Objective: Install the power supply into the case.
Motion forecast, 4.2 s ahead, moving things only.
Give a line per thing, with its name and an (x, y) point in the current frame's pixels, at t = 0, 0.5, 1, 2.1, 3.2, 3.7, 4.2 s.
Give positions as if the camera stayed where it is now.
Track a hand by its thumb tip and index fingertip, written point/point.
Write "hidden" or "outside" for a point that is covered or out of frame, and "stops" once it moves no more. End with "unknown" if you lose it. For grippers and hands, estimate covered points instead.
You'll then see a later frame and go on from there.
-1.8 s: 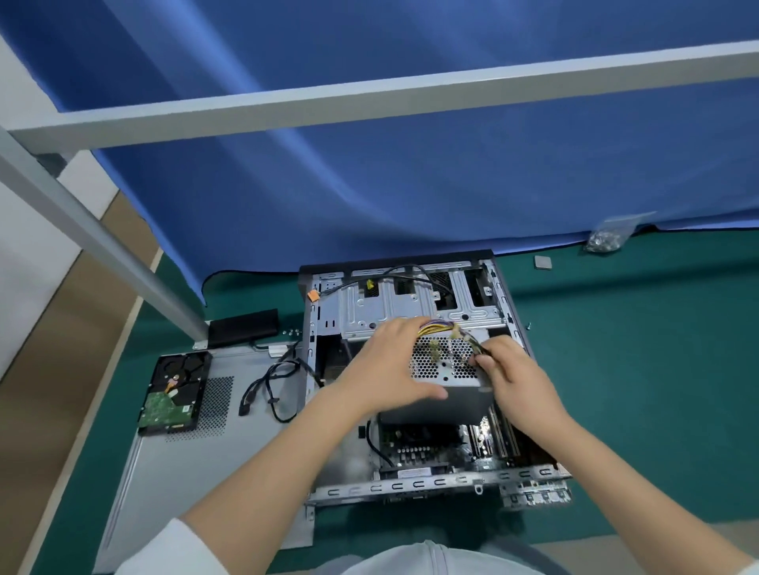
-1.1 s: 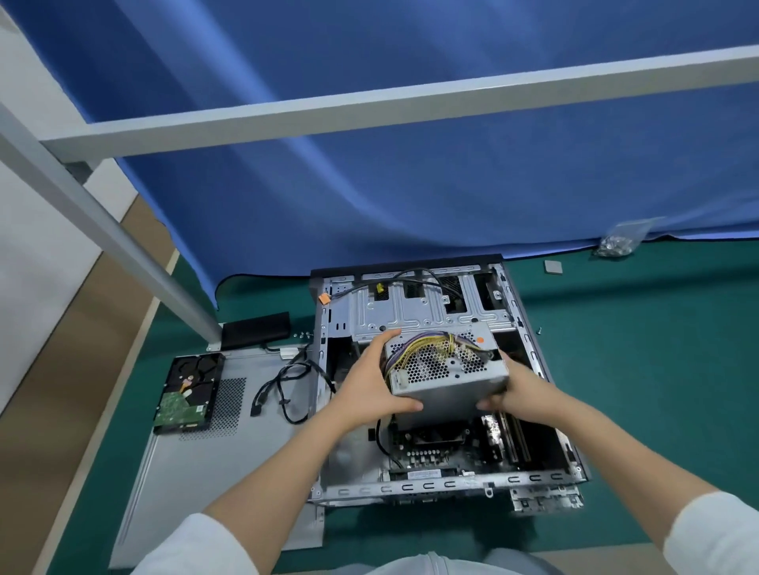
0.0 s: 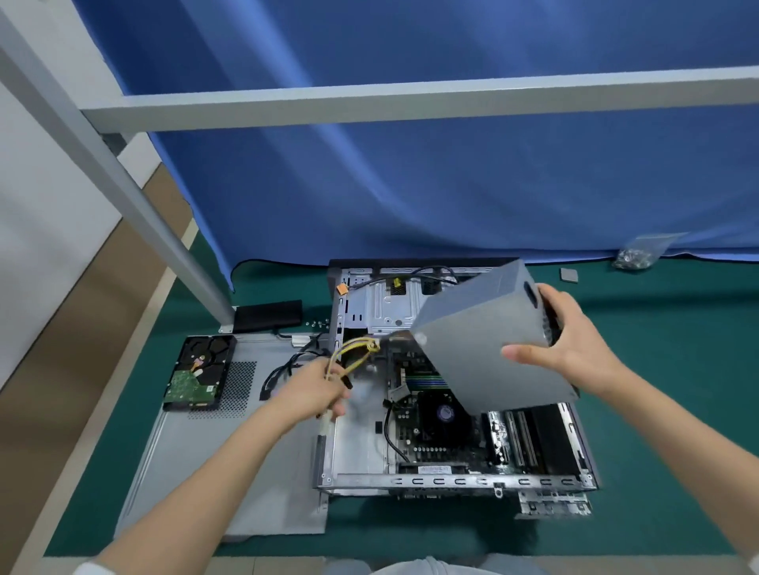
gray metal power supply: (492, 340) (442, 377) (437, 379) (448, 379) stops
slim gray screwdriver: hidden hidden hidden (320, 449) (381, 362) (405, 318) (405, 337)
left hand: (341, 389)/(342, 377) (363, 432)/(348, 384) (386, 404)/(383, 337) (295, 432)/(297, 428) (371, 340)/(379, 339) (319, 301)/(324, 301) (315, 317)/(315, 315)
right hand: (502, 352)/(522, 287) (435, 407)/(433, 322) (426, 408)/(416, 323) (373, 348)/(377, 347) (379, 346)/(344, 306) (382, 300)/(381, 302) (382, 312)/(388, 318)

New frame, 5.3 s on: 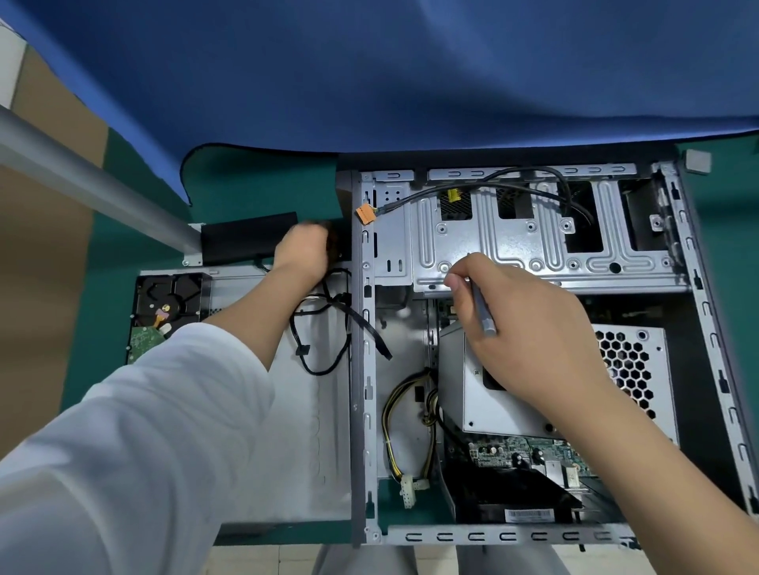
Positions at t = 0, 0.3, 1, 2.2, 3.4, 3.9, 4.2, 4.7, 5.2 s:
gray metal power supply: (557, 385) (557, 385) (557, 385) (557, 422) (595, 442) (607, 455) stops
slim gray screwdriver: (482, 307) (483, 307) (476, 297) (709, 358) (699, 340) (696, 358) (711, 369) outside (713, 337)
small silver screw: hidden hidden hidden hidden hidden hidden hidden (647, 336) (632, 359)
left hand: (305, 245)/(316, 243) (309, 247)/(321, 231) (371, 249)/(379, 244) (498, 330)/(511, 330) (583, 332)/(566, 324) (583, 331)/(570, 321) (590, 332)/(576, 319) (630, 331)/(656, 327) (628, 351)/(618, 341)
right hand: (456, 285)/(458, 287) (457, 287)/(461, 290) (465, 287)/(462, 277) (703, 339)/(661, 351) (686, 354)/(715, 371) (693, 375)/(715, 391) (732, 383)/(714, 387) outside (701, 354)/(717, 374)

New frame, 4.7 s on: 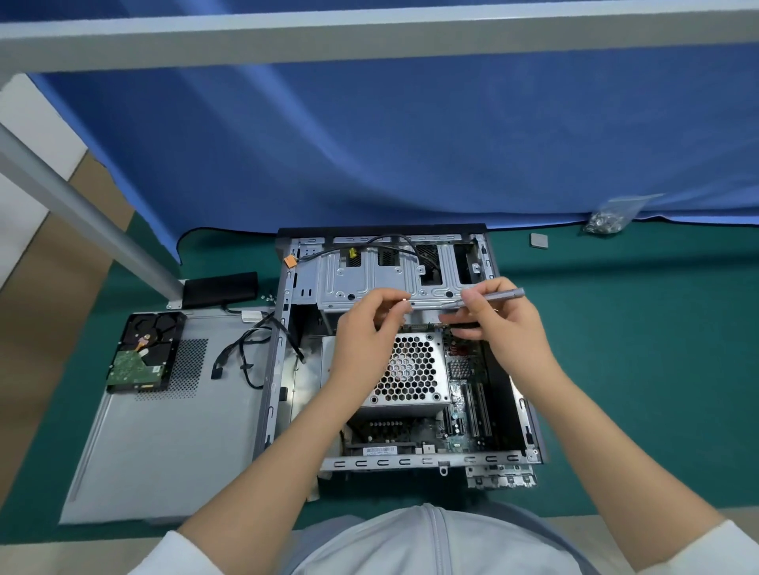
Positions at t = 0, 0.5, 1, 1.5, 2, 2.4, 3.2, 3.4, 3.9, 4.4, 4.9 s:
slim gray screwdriver: (477, 298) (468, 316) (451, 316) (483, 302) (481, 305) (477, 301) (440, 311) (447, 317) (441, 313) (431, 324) hidden
small silver screw: (410, 305) (423, 329) (427, 319) (431, 308) (429, 311) (433, 321) hidden hidden hidden hidden hidden
left hand: (404, 304)/(411, 298) (416, 322)/(417, 320) (417, 324)/(418, 321) (428, 312)/(429, 305) (427, 317)/(429, 305) (430, 326)/(437, 317) (437, 330)/(436, 331) (434, 333)/(433, 327) (450, 341)/(428, 327) (447, 342)/(428, 330) (441, 335)/(430, 331)
right hand: (461, 291)/(466, 298) (439, 314)/(451, 325) (429, 318)/(442, 326) (465, 301)/(465, 303) (461, 303)/(461, 304) (450, 307)/(456, 307) (430, 320)/(428, 323) (432, 325)/(425, 330) (436, 308)/(437, 309) (457, 307)/(423, 317) (427, 309)/(452, 307)

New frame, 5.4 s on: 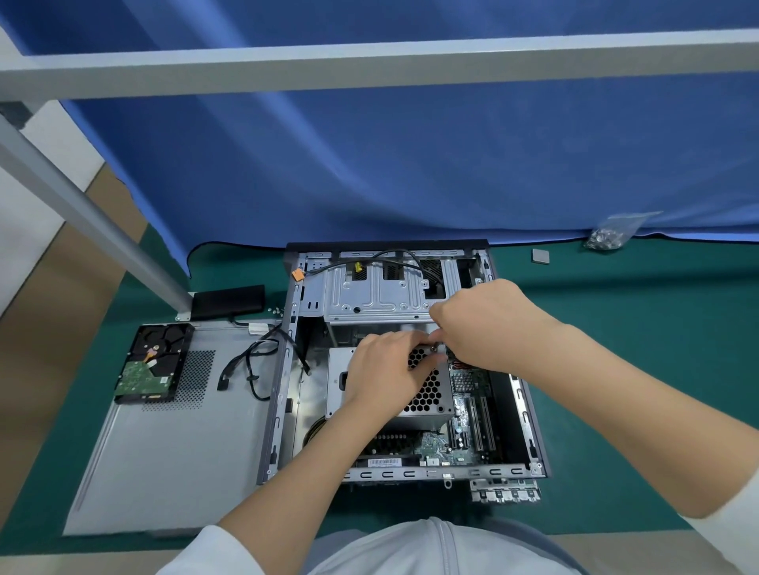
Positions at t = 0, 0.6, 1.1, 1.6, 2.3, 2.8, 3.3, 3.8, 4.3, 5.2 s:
slim gray screwdriver: hidden hidden hidden hidden hidden (431, 307) (348, 277) (349, 287) stops
left hand: (443, 347)/(436, 339) (436, 347)/(430, 338) (456, 358)/(434, 338) (455, 356)/(432, 345) (456, 357)/(434, 341) (429, 339)/(434, 335) (291, 291)/(299, 286) (267, 307)/(271, 304) (268, 309)/(273, 305) (264, 316)/(271, 309)
right hand: (438, 320)/(443, 316) (443, 324)/(442, 311) (437, 323)/(459, 323) (438, 330)/(459, 327) (434, 315)/(451, 323) (406, 315)/(430, 314) (326, 275)/(334, 287) (342, 316)/(343, 299) stops

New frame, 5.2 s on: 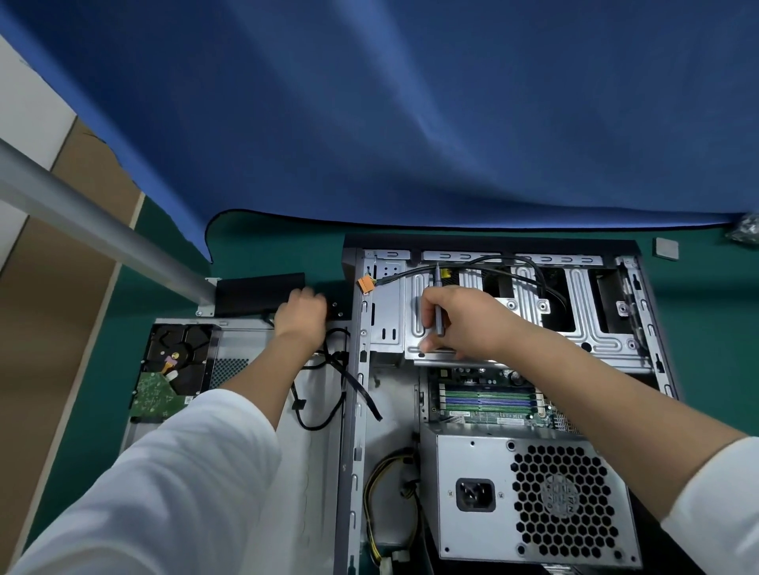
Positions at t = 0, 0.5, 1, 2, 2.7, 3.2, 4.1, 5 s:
slim gray screwdriver: (438, 306) (437, 306) (542, 315) outside outside outside outside outside
small silver screw: hidden (316, 298) (394, 301) (678, 562) (639, 554) hidden hidden hidden
left hand: (307, 317)/(314, 305) (314, 291)/(316, 288) (382, 297)/(388, 290) outside/(670, 538) (642, 559)/(636, 543) (641, 554)/(622, 534) outside/(575, 422) (624, 566)/(570, 422)
right hand: (418, 348)/(428, 326) (419, 348)/(427, 327) (501, 301)/(486, 312) outside outside outside (715, 560)/(665, 572) outside

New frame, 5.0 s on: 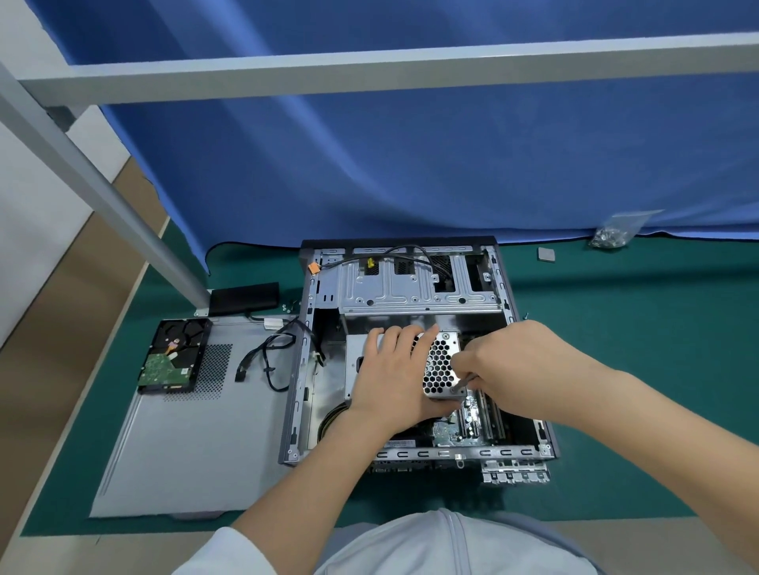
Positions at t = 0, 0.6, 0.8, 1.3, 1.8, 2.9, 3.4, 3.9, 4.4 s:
right hand: (470, 372)/(468, 377) (454, 372)/(456, 354) (462, 364)/(451, 352) (455, 366)/(460, 353) (446, 359)/(467, 358) (478, 366)/(464, 364) (467, 367)/(483, 376) (467, 366)/(478, 371) (473, 361)/(450, 338)

